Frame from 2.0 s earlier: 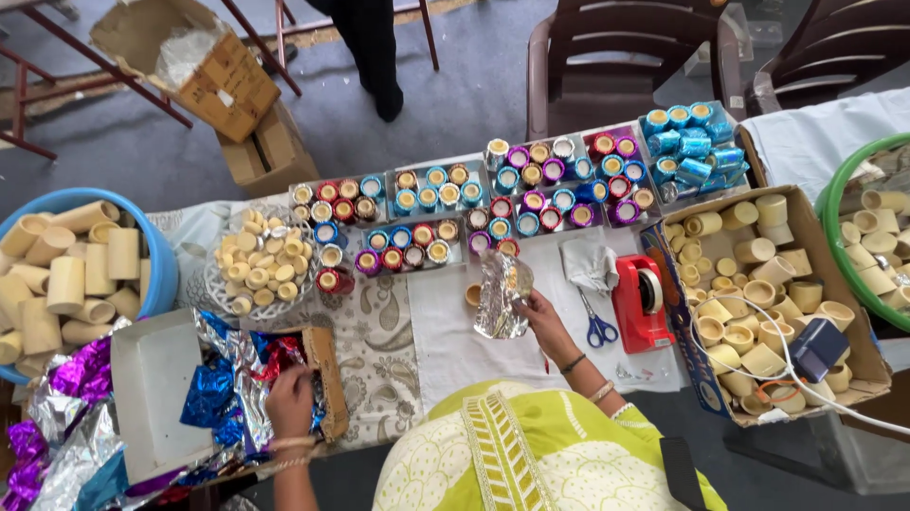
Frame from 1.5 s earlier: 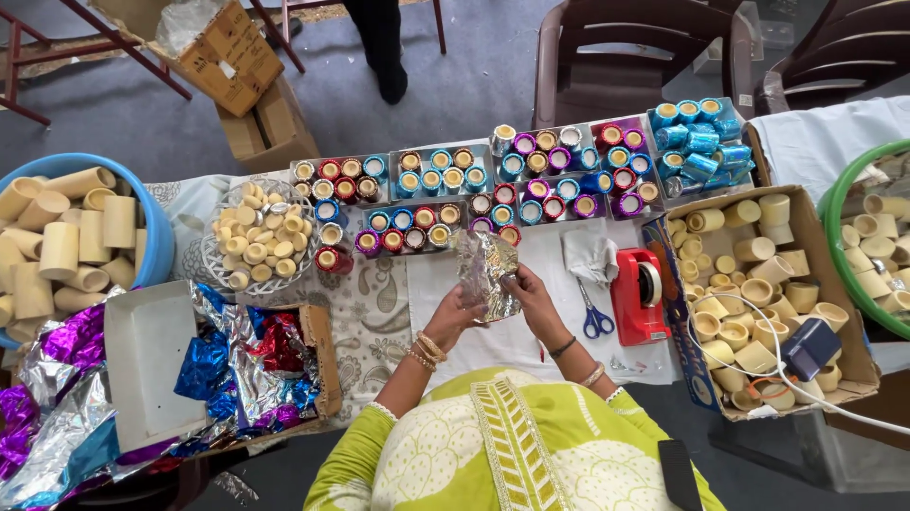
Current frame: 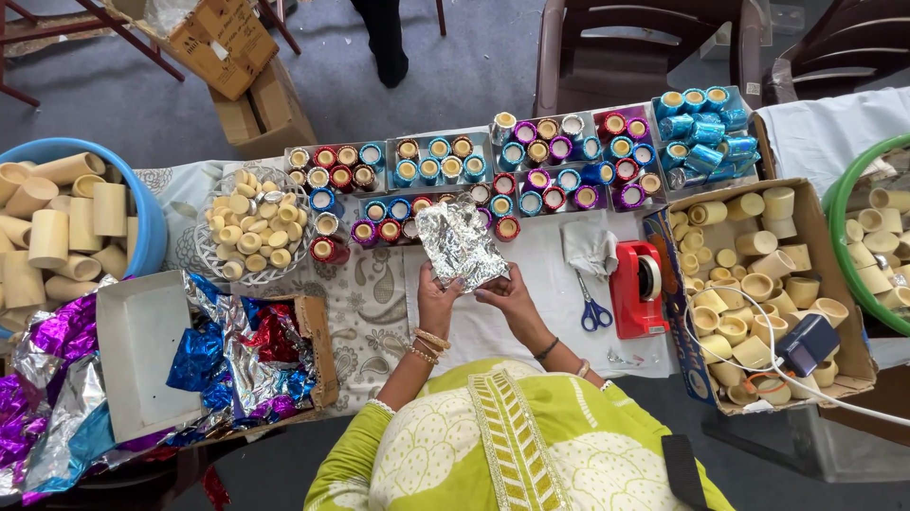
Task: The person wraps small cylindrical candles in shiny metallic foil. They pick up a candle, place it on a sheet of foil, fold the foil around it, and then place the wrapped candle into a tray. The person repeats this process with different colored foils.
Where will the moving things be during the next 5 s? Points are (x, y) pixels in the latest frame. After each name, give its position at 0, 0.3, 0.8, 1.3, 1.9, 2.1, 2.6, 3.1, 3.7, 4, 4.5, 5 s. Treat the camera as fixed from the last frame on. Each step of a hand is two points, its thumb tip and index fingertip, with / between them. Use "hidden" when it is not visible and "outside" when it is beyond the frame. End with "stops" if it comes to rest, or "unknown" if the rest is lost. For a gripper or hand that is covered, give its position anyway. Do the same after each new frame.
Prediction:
red and silver foil sheet: (461, 246) (463, 246) (460, 252) (462, 274) (446, 318) (445, 320) (430, 341) (450, 322) stops
left hand: (461, 279)/(443, 257) (470, 294)/(435, 260) (470, 291)/(471, 287) (456, 281)/(455, 280) (445, 270)/(444, 271) (448, 271)/(447, 269) (446, 275)/(447, 270) (443, 273)/(443, 268) (436, 277)/(436, 272) stops
right hand: (482, 289)/(492, 265) (486, 287)/(494, 262) (483, 295)/(491, 273) (492, 303)/(499, 287) (623, 353)/(627, 350) (651, 357)/(653, 354) (631, 361)/(627, 351) (623, 379)/(620, 355) (636, 351)/(637, 348) (628, 358)/(628, 352) (636, 337)/(643, 334) (587, 307)/(588, 301)

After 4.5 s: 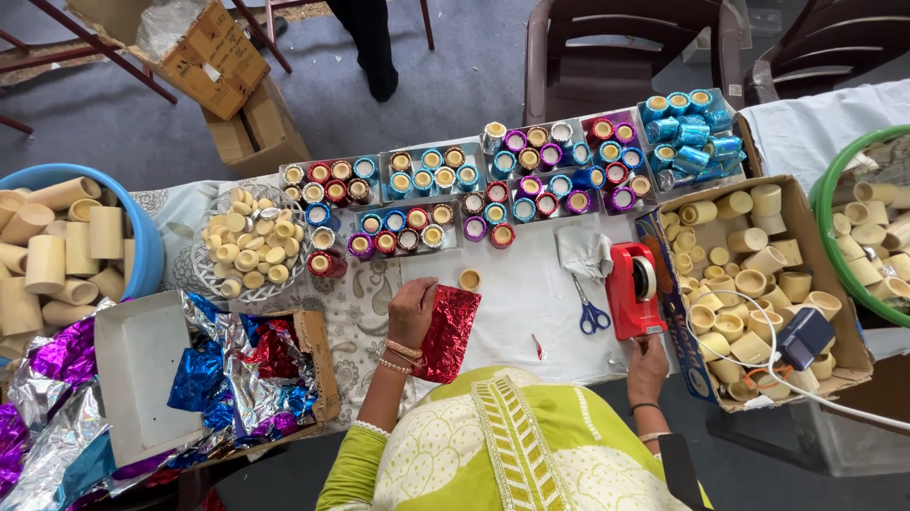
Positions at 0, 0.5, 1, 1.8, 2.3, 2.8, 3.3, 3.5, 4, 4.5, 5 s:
red and silver foil sheet: (448, 334) (449, 338) (452, 336) (451, 333) (451, 333) (440, 318) (425, 295) (425, 297) (425, 303) (433, 317) (445, 335)
left hand: (433, 287)/(433, 280) (438, 290)/(437, 286) (441, 289)/(440, 284) (443, 289)/(443, 284) (441, 289)/(441, 285) (423, 279)/(422, 274) (410, 277)/(410, 269) (409, 275)/(409, 269) (409, 274)/(407, 267) (443, 287)/(447, 270) (437, 285)/(440, 274)
right hand: (634, 341)/(641, 337) (584, 312)/(585, 306) (625, 334)/(627, 329) (635, 343)/(638, 341) (629, 354)/(630, 342) (640, 351)/(651, 347) (627, 358)/(628, 350) (634, 349)/(643, 343) (622, 349)/(620, 347) (465, 278)/(458, 254) (469, 277)/(462, 258)

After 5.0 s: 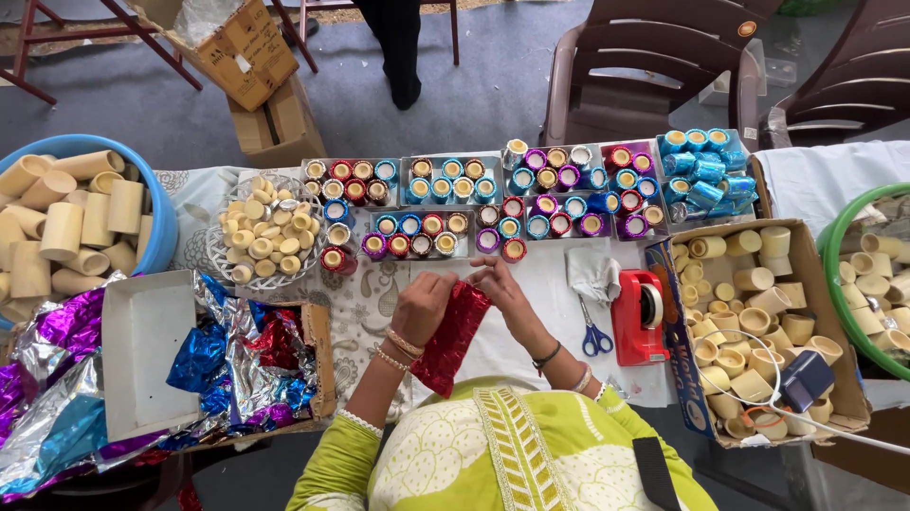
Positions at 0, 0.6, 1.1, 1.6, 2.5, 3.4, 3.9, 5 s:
red and silver foil sheet: (451, 338) (462, 337) (469, 342) (483, 347) (454, 312) (429, 314) (421, 279) (449, 304)
small cream cylindrical candle: (476, 286) (476, 286) (476, 286) (476, 286) (476, 286) (476, 286) (476, 286) (502, 287)
left hand: (449, 287)/(453, 277) (461, 284)/(460, 283) (463, 286)/(465, 287) (477, 290)/(479, 291) (438, 270)/(437, 270) (409, 279)/(407, 278) (410, 276)/(407, 275) (467, 332)/(473, 313)
right hand: (480, 283)/(475, 265) (478, 286)/(470, 279) (480, 293)/(479, 292) (500, 296)/(501, 296) (623, 386)/(630, 384) (645, 388)/(642, 377) (608, 372)/(609, 369) (492, 302)/(500, 274)

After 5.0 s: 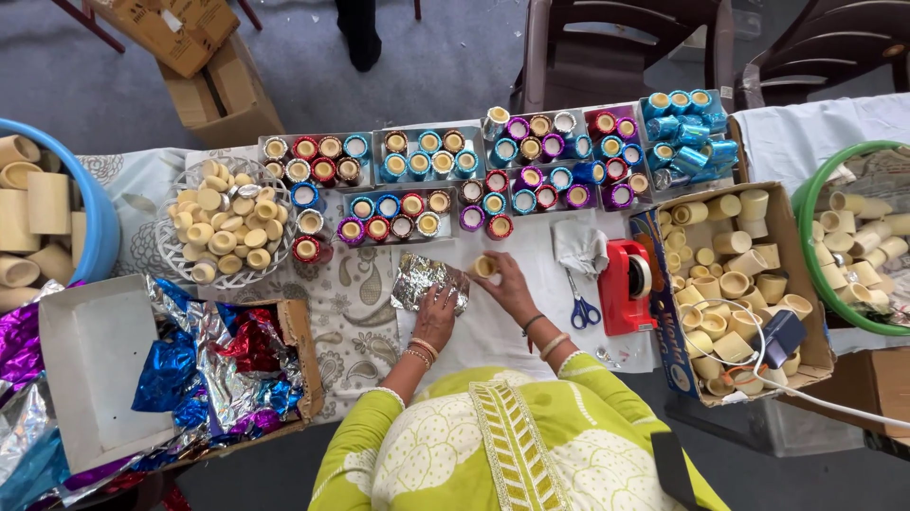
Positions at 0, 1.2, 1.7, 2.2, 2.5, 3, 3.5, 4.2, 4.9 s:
red and silver foil sheet: (429, 284) (435, 280) (471, 301) (470, 284) (472, 285) (462, 283) (462, 287) (471, 284) (457, 284)
small cream cylindrical candle: (485, 265) hidden (535, 285) (535, 285) (530, 284) (482, 281) (471, 278) stops
left hand: (450, 312)/(455, 292) (462, 299)/(463, 294) (455, 308)/(451, 283) (461, 307)/(460, 284) (462, 310)/(461, 282) (462, 310)/(458, 277) (467, 302)/(459, 269) (470, 299)/(467, 271) (468, 300)/(465, 273)
right hand: (476, 281)/(482, 252) (512, 291)/(515, 269) (491, 278)/(492, 277) (496, 269)/(500, 257) (517, 296)/(530, 266) (472, 283)/(488, 266) (465, 284)/(475, 266) (494, 276)/(506, 268) (469, 289)/(471, 279)

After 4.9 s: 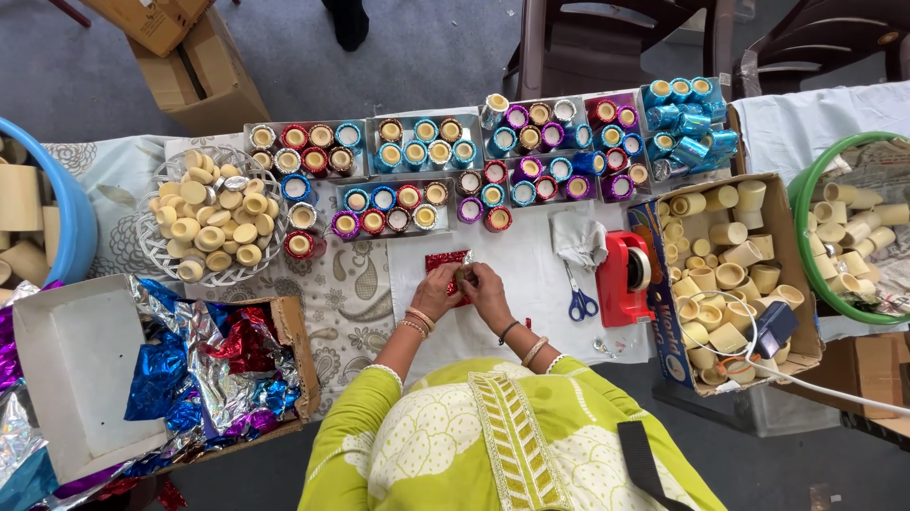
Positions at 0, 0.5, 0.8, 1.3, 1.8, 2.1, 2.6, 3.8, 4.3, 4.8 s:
red and silver foil sheet: (451, 275) (457, 281) (469, 279) stops
left hand: (461, 291)/(459, 264) (455, 287)/(461, 267) (455, 276)/(461, 265) (461, 271)/(468, 263) (462, 274)/(470, 265) (459, 275)/(468, 264) (453, 277)/(465, 269) stops
right hand: (463, 280)/(465, 271) (460, 288)/(475, 268) (480, 281)/(480, 260) (488, 274)/(480, 263) (490, 274)/(490, 265) (494, 280)/(481, 266) (546, 295)/(546, 289) (632, 317)/(634, 313) (625, 325)/(630, 325) (587, 351)/(585, 353)

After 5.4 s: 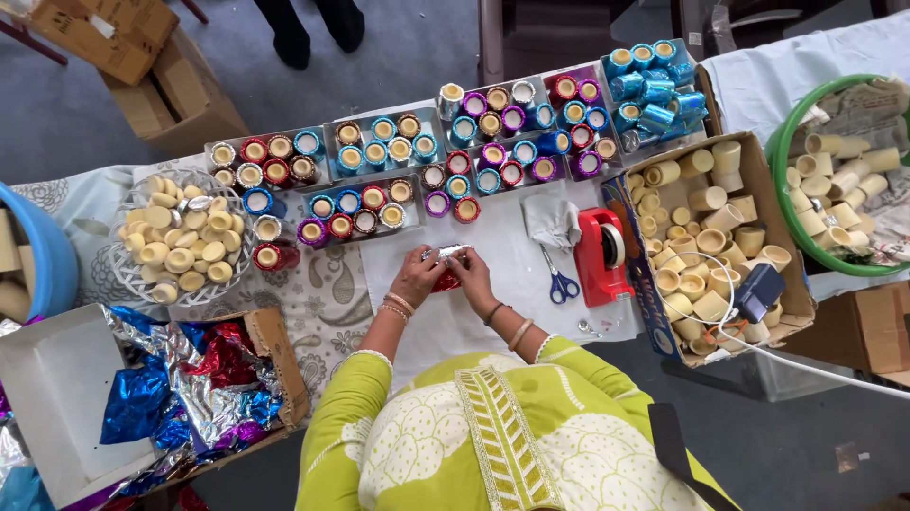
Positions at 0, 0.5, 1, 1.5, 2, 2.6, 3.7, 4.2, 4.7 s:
right hand: (448, 258)/(450, 258) (450, 258)/(453, 257) (451, 260)/(457, 256) (453, 264)/(460, 257) (471, 282)/(478, 267) (455, 271)/(450, 261) (451, 259)/(450, 247) (457, 257)/(451, 251) (477, 240)/(477, 246)

